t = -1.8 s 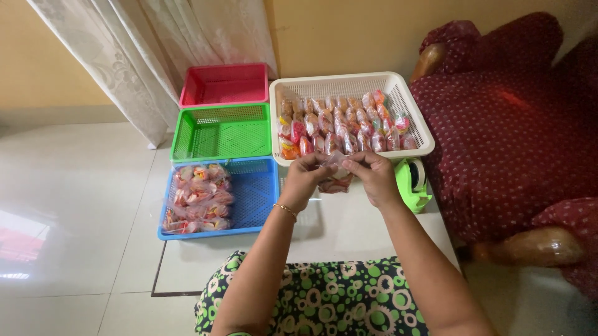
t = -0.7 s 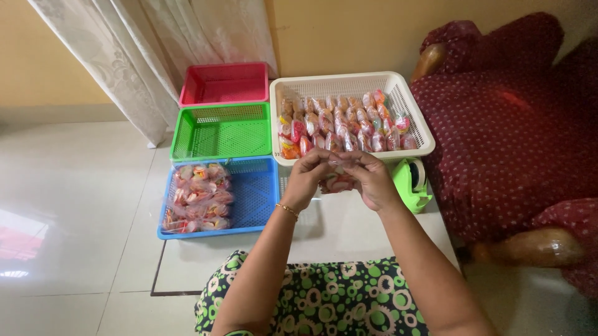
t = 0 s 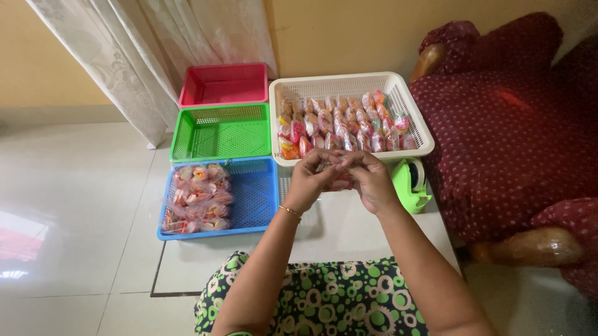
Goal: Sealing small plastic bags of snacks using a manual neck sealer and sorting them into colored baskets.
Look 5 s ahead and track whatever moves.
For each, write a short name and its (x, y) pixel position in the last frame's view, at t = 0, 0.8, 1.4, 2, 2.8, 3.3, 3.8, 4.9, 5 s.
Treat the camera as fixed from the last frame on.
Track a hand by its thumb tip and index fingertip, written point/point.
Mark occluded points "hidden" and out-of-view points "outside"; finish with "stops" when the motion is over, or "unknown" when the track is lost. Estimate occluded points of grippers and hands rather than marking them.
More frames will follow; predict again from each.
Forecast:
small clear bag of red-edged snacks: (339, 174) (338, 164) (341, 162) (338, 162) (349, 165) stops
left hand: (343, 167)/(339, 160) (343, 169)/(335, 149) (330, 153)/(336, 143) (339, 158)/(336, 154) (352, 158)/(348, 156) stops
right hand: (343, 162)/(342, 160) (341, 161)/(344, 160) (342, 157)/(349, 159) (341, 160)/(346, 160) (419, 188)/(425, 192) (420, 193)/(429, 195) (421, 201)/(426, 204) stops

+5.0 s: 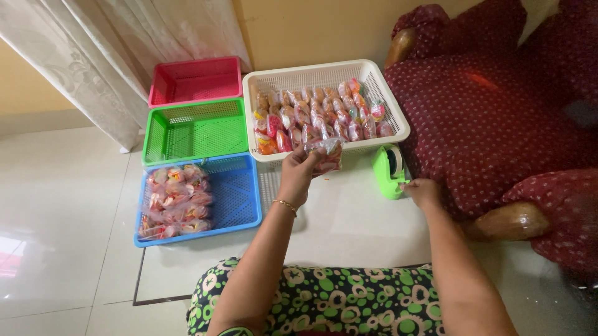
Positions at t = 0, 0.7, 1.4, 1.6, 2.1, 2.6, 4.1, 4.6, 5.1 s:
small clear bag of red-edged snacks: (324, 155) (321, 153) (322, 153) (323, 153) (326, 152) (327, 152) (317, 144) (320, 142) (323, 150)
left hand: (326, 148)/(322, 147) (322, 146)/(318, 142) (324, 151)/(318, 138) (327, 152)/(320, 138) (326, 153)/(319, 138) (325, 154)/(321, 140) (302, 142)/(309, 132) (307, 147)/(300, 137) (322, 156)/(314, 151)
right hand: (402, 188)/(405, 189) (378, 182)/(380, 176) (335, 160)/(343, 130) (331, 157)/(341, 127) (331, 154)/(338, 128) (329, 154)/(334, 131) (306, 164)/(323, 139) (329, 152)/(329, 138) (327, 147)/(328, 144)

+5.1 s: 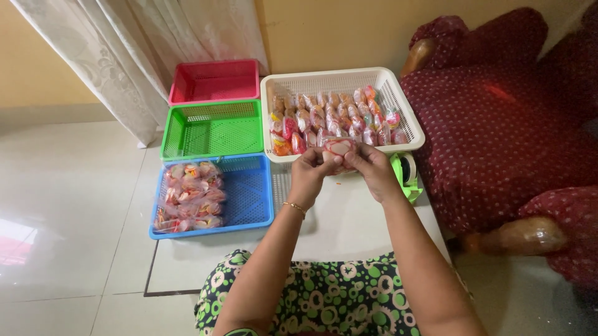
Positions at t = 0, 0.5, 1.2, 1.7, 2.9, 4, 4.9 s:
small clear bag of red-edged snacks: (340, 153) (340, 150) (339, 146) (342, 156) (358, 167) (353, 109) (344, 119)
left hand: (339, 159)/(331, 154) (342, 161)/(333, 150) (338, 157)/(329, 148) (346, 165)/(335, 155) (345, 188)/(352, 168) (339, 138)/(338, 123) (350, 143)/(337, 128)
right hand: (345, 151)/(346, 148) (342, 153)/(345, 146) (343, 157)/(353, 139) (338, 157)/(346, 145) (350, 169)/(358, 152) (352, 122)/(358, 100) (348, 119)/(345, 112)

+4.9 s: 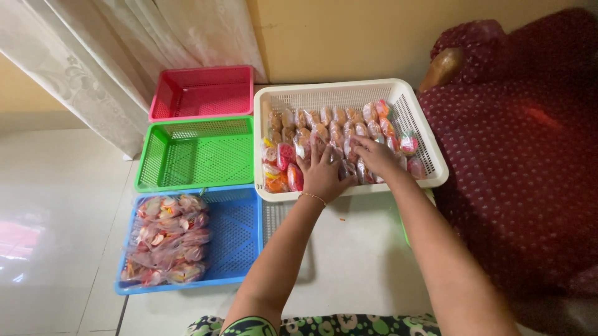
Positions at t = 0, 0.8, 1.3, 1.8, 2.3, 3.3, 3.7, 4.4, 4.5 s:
small clear bag of red-edged snacks: (178, 273) (178, 273) (178, 273) (177, 269) (176, 272) (146, 303) (147, 292) (299, 264) (312, 272)
left hand: (358, 179)/(342, 157) (234, 217)/(231, 201) (175, 278)/(180, 267) (177, 275)/(169, 262) (167, 262)/(168, 263) (122, 282)/(125, 285) (117, 276)/(120, 278) (271, 242)/(276, 229) (286, 241)/(288, 223)
right hand: (355, 148)/(352, 137) (296, 191)/(291, 170) (195, 277)/(179, 268) (192, 272)/(189, 272) (191, 273)/(191, 270) (200, 279)/(186, 265) (207, 278)/(188, 266) (317, 239)/(308, 238) (327, 242)/(317, 240)

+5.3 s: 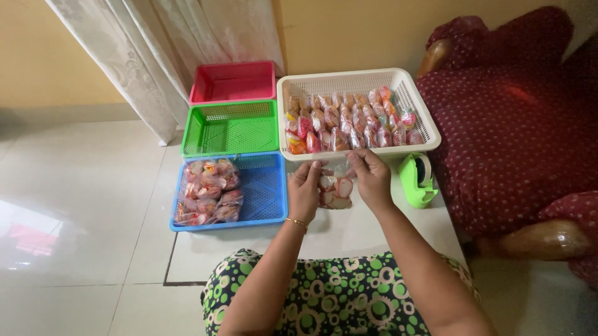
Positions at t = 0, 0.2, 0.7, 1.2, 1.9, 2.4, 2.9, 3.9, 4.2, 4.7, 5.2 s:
small clear bag of red-edged snacks: (335, 187) (335, 189) (331, 183) (330, 185) (346, 202) (345, 201) (346, 201) (340, 187) (336, 186) (333, 193) (328, 199)
left hand: (315, 163)/(325, 163) (314, 164)/(322, 166) (320, 164)/(321, 159) (329, 168)/(327, 171) (350, 190)/(350, 185) (346, 185)/(347, 176) (343, 181)/(345, 183) (339, 175)/(337, 175) (331, 171)/(328, 173) (326, 169)/(324, 170) (321, 170)/(320, 174)
right hand: (351, 155)/(345, 155) (352, 154)/(345, 153) (339, 166)/(338, 168) (338, 169)/(338, 170) (352, 177)/(352, 172) (355, 175)/(354, 169) (361, 179)/(359, 180) (348, 162)/(345, 158) (337, 169)/(339, 170) (333, 178)/(335, 178) (335, 179)/(341, 173)

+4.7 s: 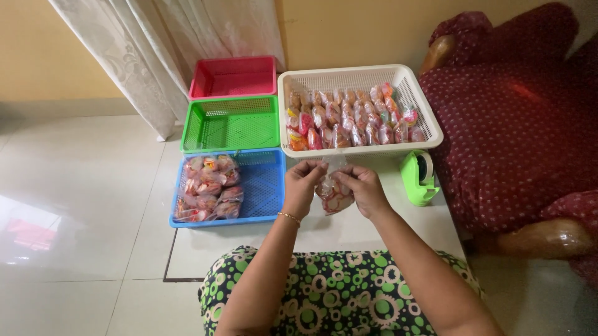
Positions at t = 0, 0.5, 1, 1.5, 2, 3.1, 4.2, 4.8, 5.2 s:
small clear bag of red-edged snacks: (334, 190) (329, 196) (328, 199) (329, 196) (336, 189) (340, 191) (340, 182) stops
left hand: (327, 166)/(325, 167) (321, 167)/(320, 171) (319, 170)/(319, 170) (323, 171)/(323, 170) (336, 170)/(331, 165) (338, 174)/(336, 169) (340, 171)/(339, 160) stops
right hand: (333, 175)/(335, 175) (336, 176)/(342, 170) (334, 182)/(332, 181) (330, 186)/(330, 182) (339, 175)/(340, 170) (343, 172)/(341, 168) (344, 167)/(346, 161) stops

